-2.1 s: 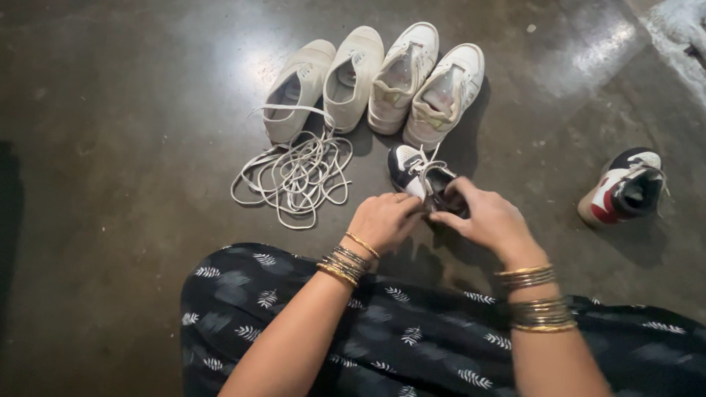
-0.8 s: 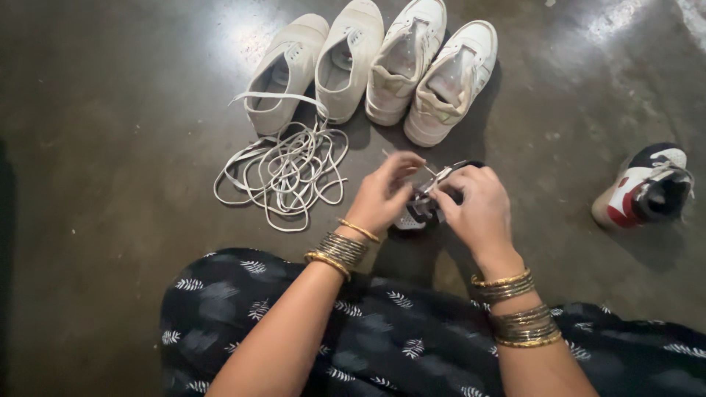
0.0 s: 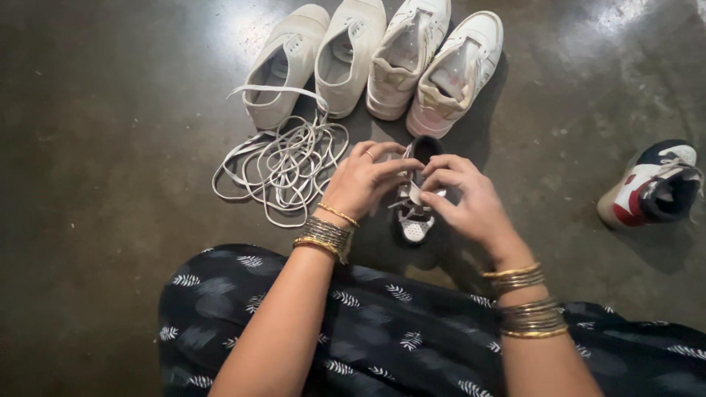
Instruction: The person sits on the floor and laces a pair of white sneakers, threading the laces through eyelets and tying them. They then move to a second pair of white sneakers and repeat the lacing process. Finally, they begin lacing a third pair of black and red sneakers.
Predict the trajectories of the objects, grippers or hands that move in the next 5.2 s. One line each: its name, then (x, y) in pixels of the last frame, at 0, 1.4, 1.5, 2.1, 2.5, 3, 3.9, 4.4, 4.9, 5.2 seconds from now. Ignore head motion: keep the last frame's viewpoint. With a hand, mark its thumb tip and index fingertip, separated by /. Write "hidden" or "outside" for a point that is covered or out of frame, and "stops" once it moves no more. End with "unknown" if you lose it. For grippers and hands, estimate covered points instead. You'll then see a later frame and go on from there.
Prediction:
small black, white and red sneaker: (418, 192) (438, 199) (439, 199) (410, 167) (408, 159) (413, 164) (413, 171) (414, 170) (417, 172) (419, 173)
left hand: (404, 184)/(417, 164) (428, 200)/(435, 188) (428, 199)/(433, 189) (390, 162)/(391, 141) (404, 182)/(401, 175) (397, 183)/(396, 193) (383, 190)/(390, 169) (420, 193)/(414, 186) (421, 202)/(417, 195) (418, 198)/(427, 186)
right hand: (424, 199)/(428, 191) (441, 209)/(449, 198) (442, 209)/(450, 195) (443, 169)/(449, 158) (437, 178)/(429, 159) (432, 181)/(423, 159) (444, 182)/(431, 167) (440, 184)/(422, 155) (439, 186)/(426, 152) (441, 179)/(430, 158)

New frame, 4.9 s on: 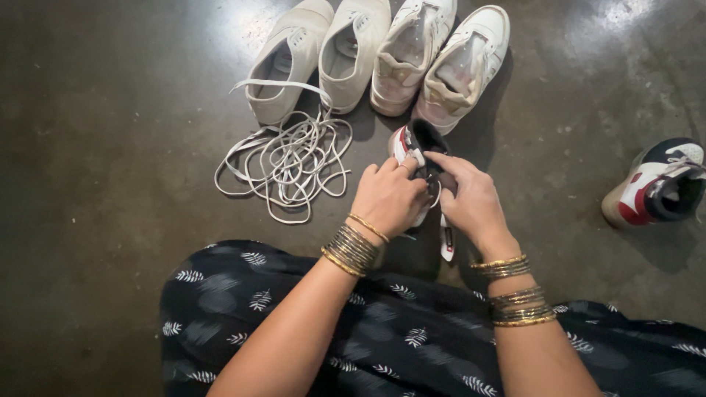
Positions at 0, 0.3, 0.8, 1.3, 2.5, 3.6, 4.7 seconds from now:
small black, white and red sneaker: (420, 170) (423, 171) (440, 178) (432, 175) (424, 178) (419, 182) (411, 184)
left hand: (424, 200)/(420, 193) (422, 196)/(431, 184) (431, 191)/(435, 181) (421, 188)/(425, 179) (405, 186)/(395, 179) (406, 182)/(401, 176) (392, 180)/(398, 185)
right hand: (443, 184)/(430, 150) (445, 177)/(434, 156) (470, 170)/(456, 149) (453, 181)/(440, 162) (429, 196)/(429, 177) (421, 204)/(417, 165) (415, 204)/(412, 168)

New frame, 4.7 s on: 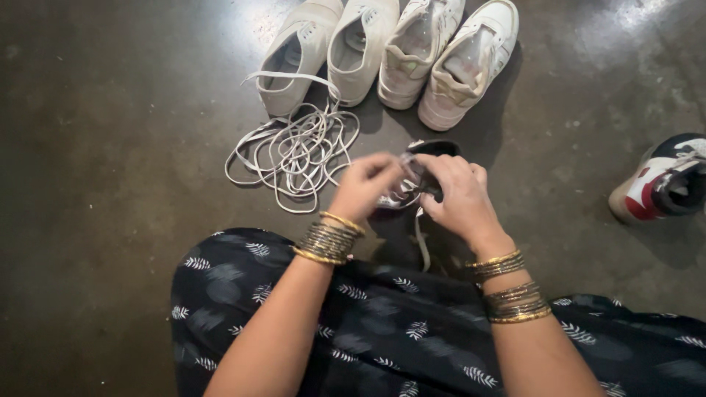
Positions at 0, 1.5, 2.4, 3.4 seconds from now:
left hand: (397, 174)/(403, 179) (407, 169)/(404, 170) (418, 201)/(413, 182) (397, 204)/(397, 189)
right hand: (421, 198)/(418, 162) (440, 199)/(442, 185) (437, 194)/(423, 158) (435, 197)/(414, 154)

